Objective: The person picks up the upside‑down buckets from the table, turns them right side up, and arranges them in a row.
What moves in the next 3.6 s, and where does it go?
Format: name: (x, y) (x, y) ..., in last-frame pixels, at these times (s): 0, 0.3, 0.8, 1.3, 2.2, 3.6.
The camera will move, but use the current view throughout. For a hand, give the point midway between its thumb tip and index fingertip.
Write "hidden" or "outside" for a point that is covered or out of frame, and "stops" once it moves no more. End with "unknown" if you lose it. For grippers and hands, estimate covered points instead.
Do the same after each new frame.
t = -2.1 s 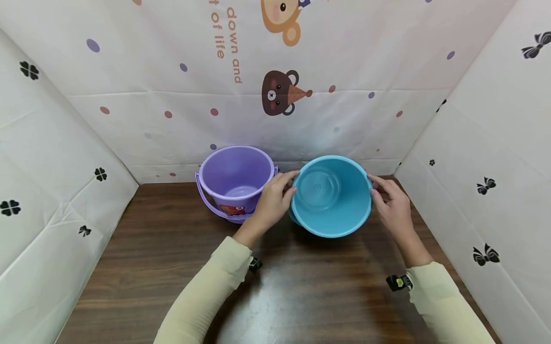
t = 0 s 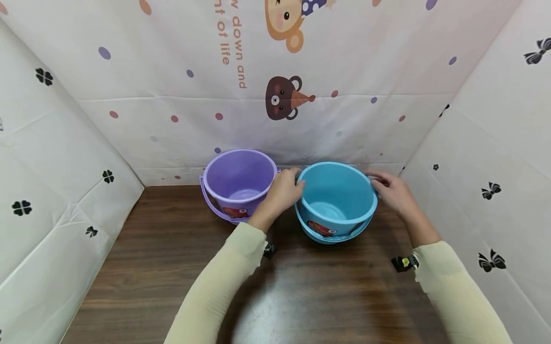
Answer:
blue plastic bucket: (336, 203) (336, 203) (336, 202) (336, 201) (332, 189) (332, 184)
left hand: (305, 174) (309, 178) (313, 198) (314, 198) (310, 181) unknown
right hand: (373, 175) (380, 182) (376, 195) (374, 194) (368, 180) (368, 175)

